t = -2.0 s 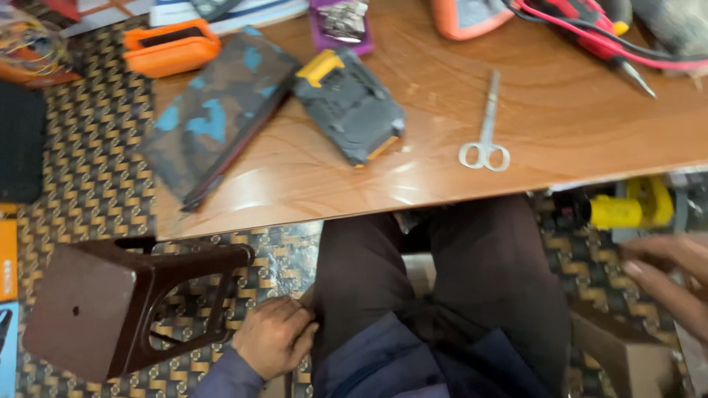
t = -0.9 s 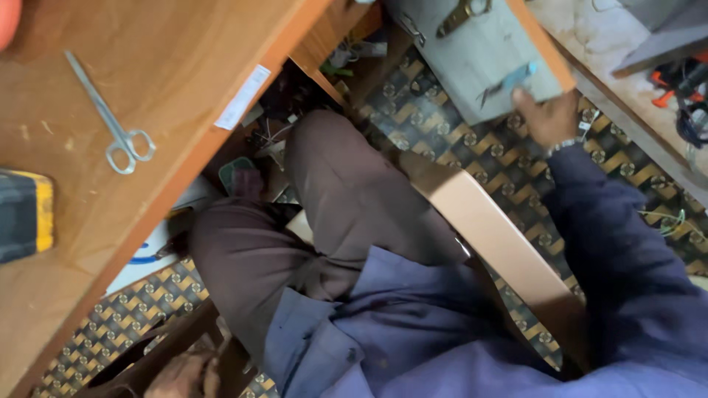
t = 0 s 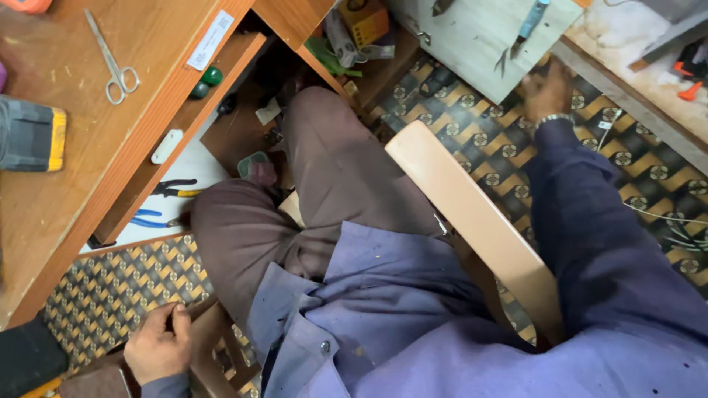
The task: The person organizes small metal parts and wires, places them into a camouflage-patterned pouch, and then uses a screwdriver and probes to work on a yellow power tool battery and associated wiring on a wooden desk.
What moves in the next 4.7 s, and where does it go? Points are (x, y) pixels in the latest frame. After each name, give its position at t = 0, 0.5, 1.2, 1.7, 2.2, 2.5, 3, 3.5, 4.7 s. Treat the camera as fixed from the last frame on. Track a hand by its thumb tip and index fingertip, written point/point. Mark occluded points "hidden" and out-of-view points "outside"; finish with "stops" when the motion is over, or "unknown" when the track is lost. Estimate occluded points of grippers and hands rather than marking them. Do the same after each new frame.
wooden cabinet door: (492, 39) (492, 39) (492, 39) (492, 39) (367, 50) (332, 22) (317, 19) (317, 27) (317, 27)
left hand: (179, 306)/(174, 309) (174, 313)/(170, 315) (182, 323)/(177, 324) (169, 315)/(165, 319) (167, 314)/(164, 318) (168, 309)/(163, 313) (172, 303)/(168, 306) (163, 307)/(160, 310) (240, 293)/(204, 275)
right hand: (523, 75)/(547, 53) (495, 155)/(503, 157) (496, 56)/(501, 47) (454, 34)/(462, 30) (382, 52)/(395, 51) (312, 36)/(343, 34) (283, 22)/outside (334, 58)/(351, 49) (283, 224)/(269, 184)

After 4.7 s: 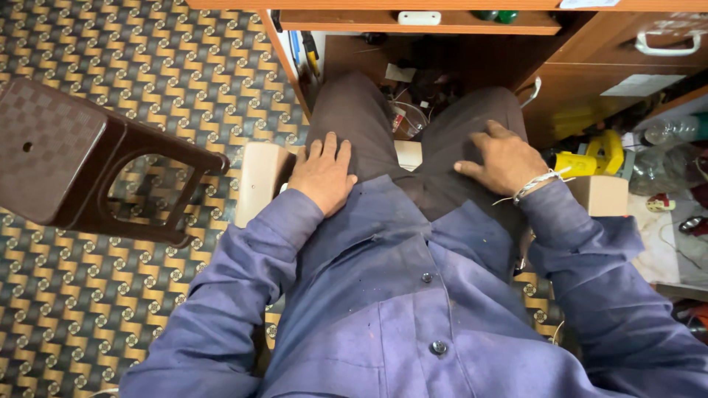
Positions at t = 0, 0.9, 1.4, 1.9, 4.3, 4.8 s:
left hand: (357, 181)/(346, 140) (388, 189)/(370, 147) (435, 219)/(422, 200) (454, 198)/(445, 184) unknown
right hand: (457, 169)/(474, 136) (452, 207)/(454, 170) (454, 199)/(458, 170) (464, 182)/(466, 168) (493, 199)/(476, 174) (494, 205)/(473, 183)

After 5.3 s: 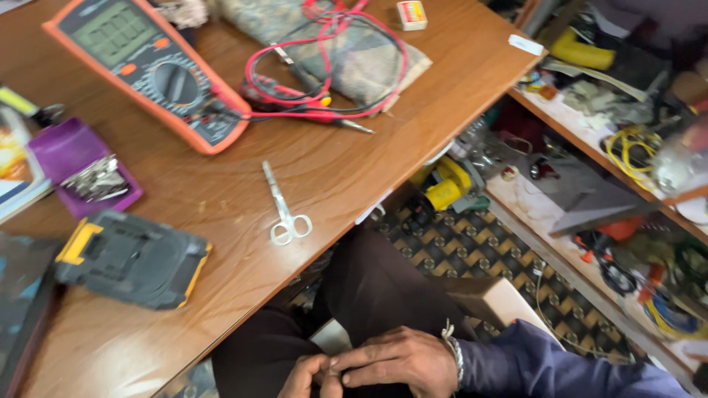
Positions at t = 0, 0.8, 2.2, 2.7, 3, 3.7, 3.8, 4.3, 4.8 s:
left hand: (331, 368)/(329, 365) (335, 373)/(331, 376) (342, 370)/(341, 369) (347, 370)/(344, 334) (338, 371)/(339, 334) (340, 370)/(341, 349) (337, 368)/(340, 360) (302, 285)/(304, 284) (307, 299)/(305, 292)
right hand: (384, 388)/(351, 380) outside/(351, 392) (373, 381)/(368, 361) outside/(342, 359) outside/(344, 350) (373, 393)/(354, 353) (372, 375)/(358, 345) (280, 267)/(273, 248) (282, 252)/(284, 246)

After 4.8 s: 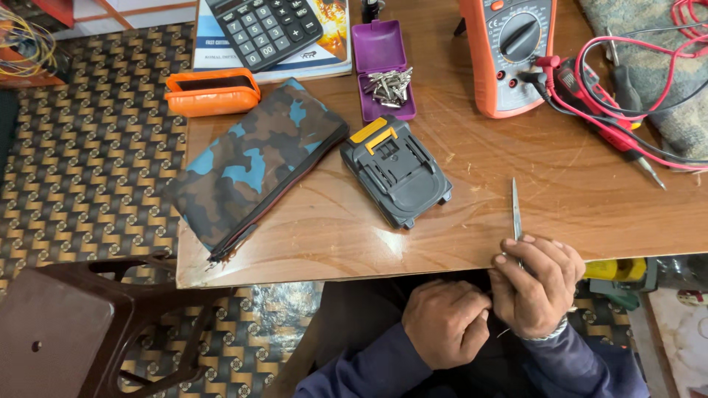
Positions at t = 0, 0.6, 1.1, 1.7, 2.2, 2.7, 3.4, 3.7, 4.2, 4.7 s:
small steel scissors: (517, 227) (512, 234) (493, 213) (480, 223) (480, 223) (480, 223) (480, 223) (480, 223) (474, 207) (465, 258)
camouflage zipper pouch: (254, 166) (254, 166) (254, 166) (250, 178) (258, 207) (253, 242) (230, 244) (236, 240) (236, 232) (235, 231)
left hand: (485, 314)/(484, 306) (485, 324)/(485, 317) (489, 339)/(487, 334) (468, 349)/(476, 310) (428, 384)/(422, 365) (285, 333)/(268, 334) (171, 319)/(153, 329) (168, 310)/(149, 319) (228, 308)/(216, 287) (229, 285)/(211, 274)
right hand: (489, 257)/(502, 256) (496, 269)/(502, 261) (486, 275)/(493, 230) (241, 266)/(227, 243) (302, 301)/(298, 286) (284, 343)/(285, 331) (318, 230)/(330, 231) (345, 222)/(356, 218) (456, 249)/(467, 227) (484, 279)/(485, 281)

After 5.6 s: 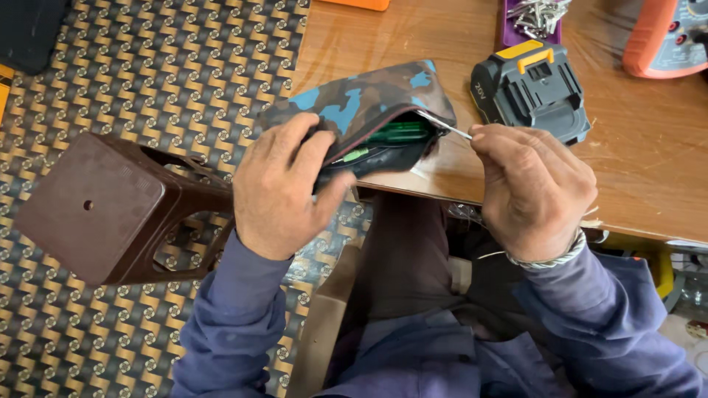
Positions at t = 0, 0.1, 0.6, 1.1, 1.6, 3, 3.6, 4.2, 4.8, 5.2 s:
small steel scissors: (456, 130) (446, 132) (371, 179) hidden hidden hidden hidden hidden hidden hidden
camouflage zipper pouch: (363, 119) (361, 122) (358, 124) (354, 117) (360, 116) (378, 108) (399, 104) (402, 134) (390, 153) (384, 130)
left hand: (339, 167)/(325, 142) (325, 145)/(314, 132) (305, 113)/(297, 117) (308, 117)/(299, 119) (311, 120)/(299, 123) (326, 144)/(309, 144) (354, 82)/(350, 88) (472, 109)/(480, 114) (486, 100)/(476, 102) (450, 10)/(450, 8)
right hand: (482, 143)/(486, 140) (469, 138)/(474, 136) (418, 193)/(401, 182) (370, 168)/(358, 136) (352, 201)/(347, 144) (467, 152)/(470, 140) (458, 135)/(464, 130) (473, 139)/(482, 141) (425, 179)/(439, 165) (415, 226)/(417, 225)

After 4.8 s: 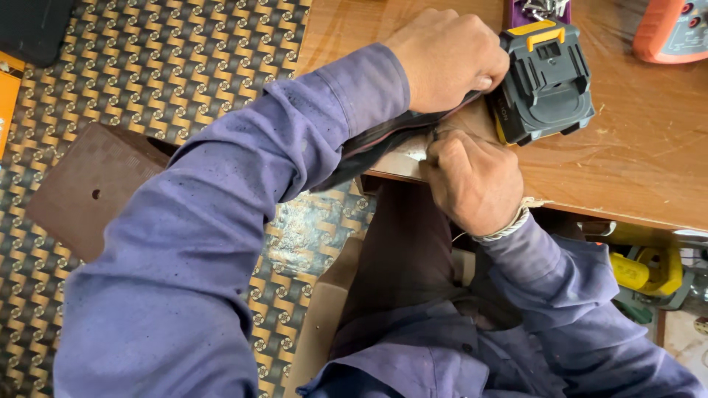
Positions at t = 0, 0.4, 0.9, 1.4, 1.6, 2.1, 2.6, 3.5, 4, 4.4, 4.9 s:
camouflage zipper pouch: (387, 138) (381, 115) (384, 104) (393, 74) (393, 68) (393, 61) (379, 71) (360, 99) (358, 112) (356, 108) (356, 105)
left hand: (486, 86)/(476, 89) outside (443, 4)/outside (413, 122)/(432, 46) (407, 113)/(436, 46) (400, 150)/(395, 106) (368, 171)/(371, 153) (320, 173)/(317, 170) (280, 174)/(276, 154) (336, 156)/(321, 149) (303, 143)/(291, 137)
right hand: (422, 166)/(436, 151) (411, 213)/(413, 211) (400, 270)/(394, 252) (421, 289)/(420, 278) (421, 297)/(419, 286) (432, 294)/(431, 282) (441, 243)/(448, 231) (385, 165)/(399, 150) (454, 94)/(472, 94) (426, 124)/(425, 105) (381, 159)/(368, 104)

